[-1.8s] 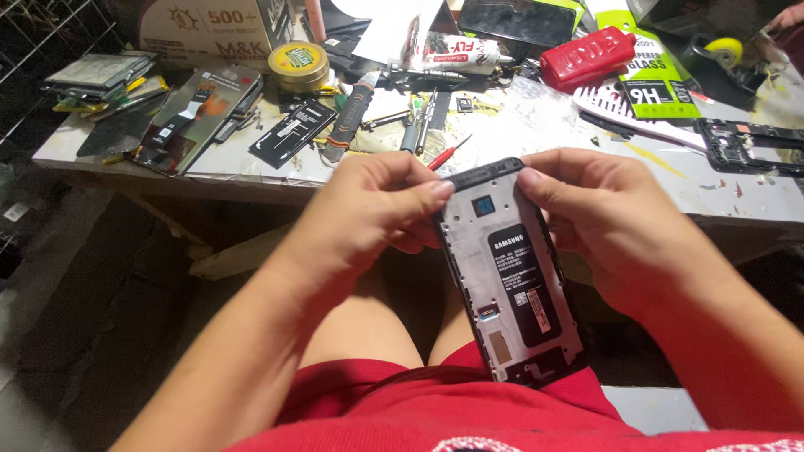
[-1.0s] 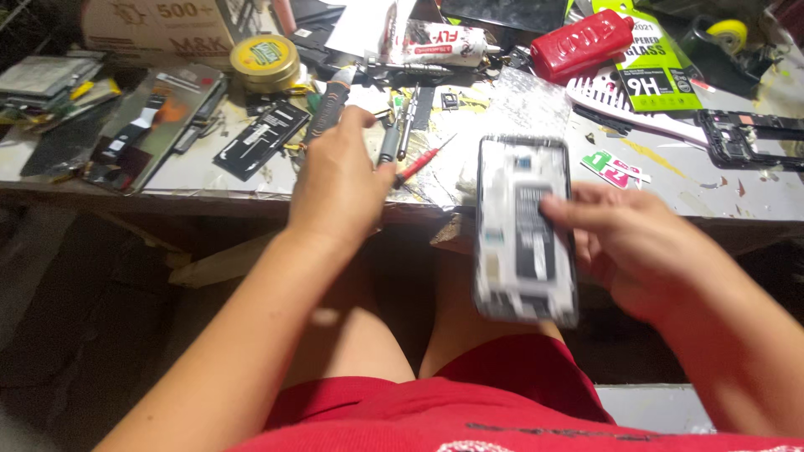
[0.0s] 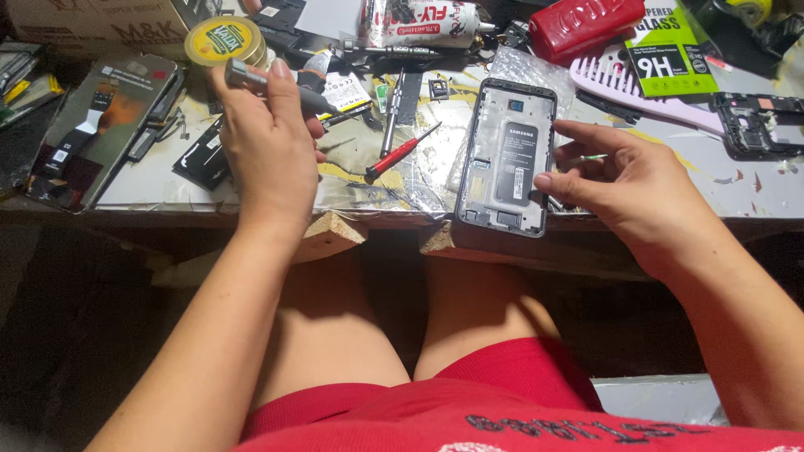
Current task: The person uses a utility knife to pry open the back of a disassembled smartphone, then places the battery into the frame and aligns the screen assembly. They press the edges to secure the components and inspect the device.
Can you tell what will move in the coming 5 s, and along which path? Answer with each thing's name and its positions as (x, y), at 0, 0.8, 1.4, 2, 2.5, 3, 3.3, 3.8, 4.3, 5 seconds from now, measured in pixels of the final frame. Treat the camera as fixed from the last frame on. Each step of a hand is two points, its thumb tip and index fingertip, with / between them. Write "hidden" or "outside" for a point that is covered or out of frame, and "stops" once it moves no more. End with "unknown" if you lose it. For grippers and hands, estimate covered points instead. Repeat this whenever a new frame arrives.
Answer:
opened Samsung phone body: (506, 157) (512, 160) (526, 160) (526, 161) (528, 161) (534, 175) (529, 156) (510, 170) (513, 158) (521, 153)
gray precision screwdriver: (295, 93) (330, 98) (517, 58) (519, 70) (513, 74) (573, 53) (571, 92) hidden hidden (554, 89)
left hand: (277, 63)/(252, 55) (319, 68)/(301, 76) (533, 54)/(518, 57) (533, 64)/(514, 63) (532, 65)/(513, 64) (583, 75)/(571, 15) (560, 66)/(589, 32) (592, 74)/(593, 77) (572, 74)/(587, 72) (567, 79)/(587, 77)
right hand: (544, 188)/(552, 127) (546, 198)/(556, 131) (544, 192)/(558, 128) (542, 193)/(560, 128) (542, 192)/(560, 128) (523, 207)/(563, 132) (530, 196)/(556, 137) (515, 200)/(558, 130) (515, 200)/(557, 133) (523, 196)/(543, 165)

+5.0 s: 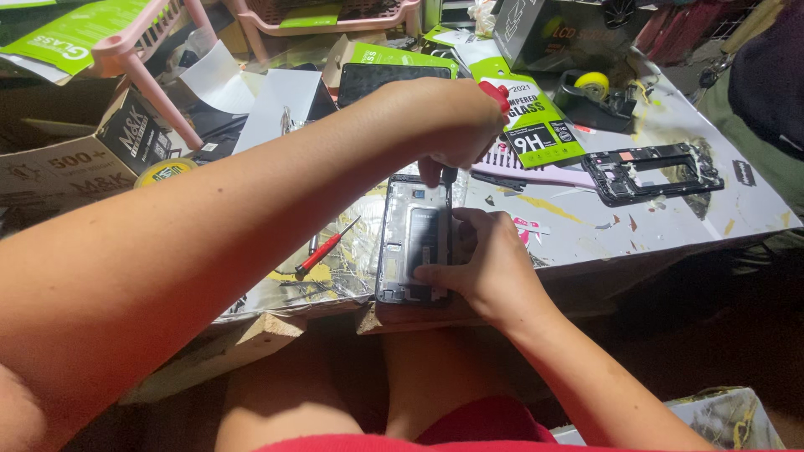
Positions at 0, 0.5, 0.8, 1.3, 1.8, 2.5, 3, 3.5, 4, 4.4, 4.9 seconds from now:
gray precision screwdriver: (448, 176) (448, 177) (452, 177) (451, 179) (458, 176) (255, 246) (271, 254) stops
black phone screen assembly: (392, 78) (392, 78) (392, 78) (392, 78) (392, 78) (392, 78) (386, 90) (384, 76) (380, 69) (383, 29) (391, 111)
left hand: (445, 172)/(465, 166) (438, 173)/(463, 167) (443, 166)/(484, 157) (450, 167)/(488, 154) (450, 164)/(483, 163) (248, 260)/(232, 240) (344, 263)/(337, 231) (419, 190)/(422, 152) (432, 110)/(411, 47) (408, 69)/(359, 38) (386, 136)/(392, 130)
right hand: (423, 275)/(437, 245) (427, 278)/(443, 232) (426, 277)/(441, 238) (427, 277)/(438, 247) (426, 277)/(434, 241) (428, 251)/(452, 202) (412, 108)/(407, 60) (420, 107)/(417, 48) (425, 110)/(418, 53) (417, 77)/(426, 17) (400, 186)/(437, 123)

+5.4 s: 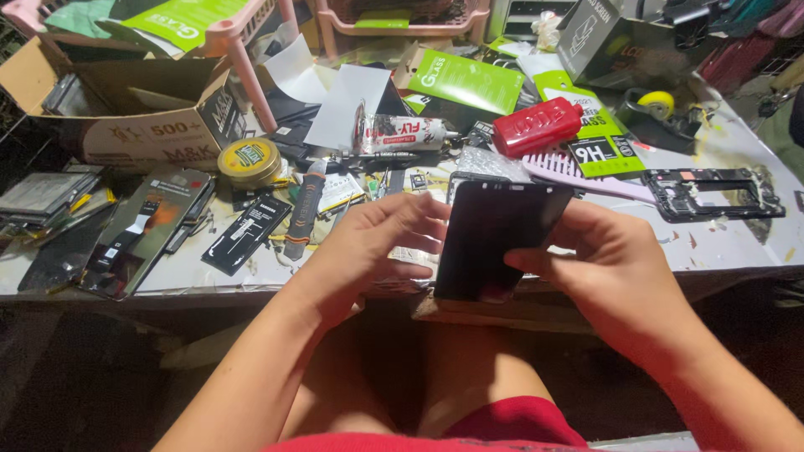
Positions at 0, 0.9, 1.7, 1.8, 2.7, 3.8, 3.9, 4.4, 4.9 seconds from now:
black phone screen assembly: (498, 241) (493, 263) (488, 277) (490, 282) (468, 304) (428, 289) stops
left hand: (427, 212)/(444, 225) (450, 237)/(434, 239) (449, 244)/(433, 244) (449, 244)/(433, 244) (447, 243)/(432, 235) stops
right hand: (523, 264)/(507, 226) (523, 276)/(517, 254) (520, 291)/(517, 274) (519, 297)/(517, 280) (524, 318)/(514, 294) (520, 313)/(516, 300) (523, 320)/(512, 302) (515, 311)/(511, 298) (522, 316)/(511, 300)

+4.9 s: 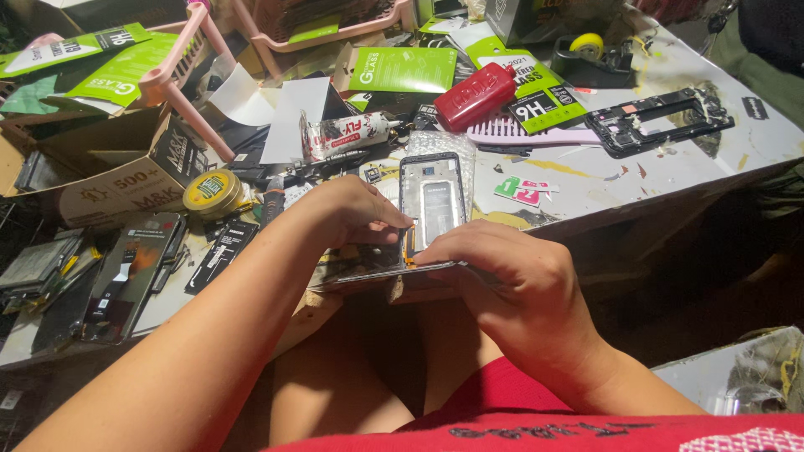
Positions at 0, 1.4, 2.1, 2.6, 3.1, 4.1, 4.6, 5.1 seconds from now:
black phone screen assembly: (392, 274) (387, 277) (405, 271) (406, 270) (417, 262) (410, 276) (424, 307) (430, 318)
right hand: (450, 273)/(431, 260) (443, 275)/(432, 254) (445, 267)/(429, 246) (445, 264)/(429, 246) (450, 258)/(441, 242) (455, 267)/(432, 245) (469, 286)/(441, 265) (467, 292)/(445, 278)

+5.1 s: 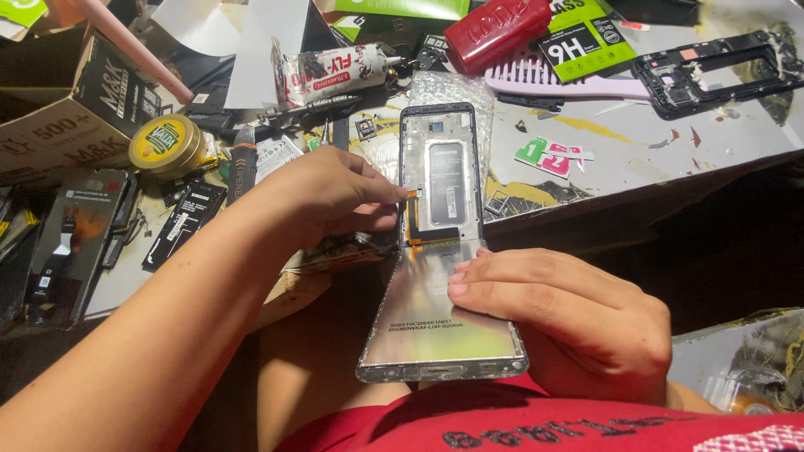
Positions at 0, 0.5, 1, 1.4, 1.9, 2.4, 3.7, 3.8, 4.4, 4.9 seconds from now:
black phone screen assembly: (440, 314) (440, 296) (436, 304) (436, 290) (439, 265) (444, 214) (433, 219) (433, 220) (430, 226) (428, 227)
left hand: (402, 195)/(391, 197) (400, 193)/(391, 202) (396, 210)/(393, 209) (397, 204)/(398, 205) (393, 189)/(394, 198) (389, 172)/(387, 193) (409, 197)/(388, 205) (408, 197)/(389, 205) (407, 205)/(393, 209) (403, 203)/(395, 205)
right hand: (495, 300)/(471, 287) (494, 302)/(479, 267) (498, 298)/(471, 270) (509, 297)/(473, 262) (496, 266)/(478, 241) (496, 236)/(487, 221) (481, 240)/(470, 220) (481, 243)/(471, 218) (483, 247)/(467, 225) (481, 248)/(465, 225)

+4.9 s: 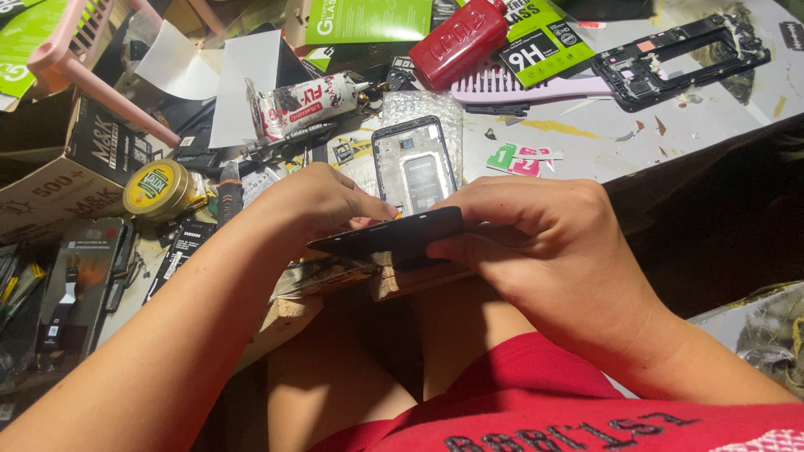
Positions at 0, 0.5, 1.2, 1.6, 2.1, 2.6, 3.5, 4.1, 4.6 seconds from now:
black phone screen assembly: (398, 237) (395, 235) (402, 234) (400, 243) (400, 244) (405, 241) (407, 186) (418, 183) (422, 195)
left hand: (387, 217)/(380, 220) (389, 212)/(381, 215) (395, 221)/(373, 214) (396, 207)/(379, 212) (392, 209)/(382, 212) (388, 226)/(378, 228) (418, 188)/(411, 194) (378, 212)/(377, 207) (374, 221)/(380, 213)
right hand: (451, 253)/(432, 232) (451, 252)/(432, 229) (454, 251)/(438, 236) (451, 257)/(432, 238) (449, 258)/(440, 240) (453, 257)/(443, 241) (438, 192)/(417, 166) (427, 173)/(423, 136) (451, 188)/(469, 165)

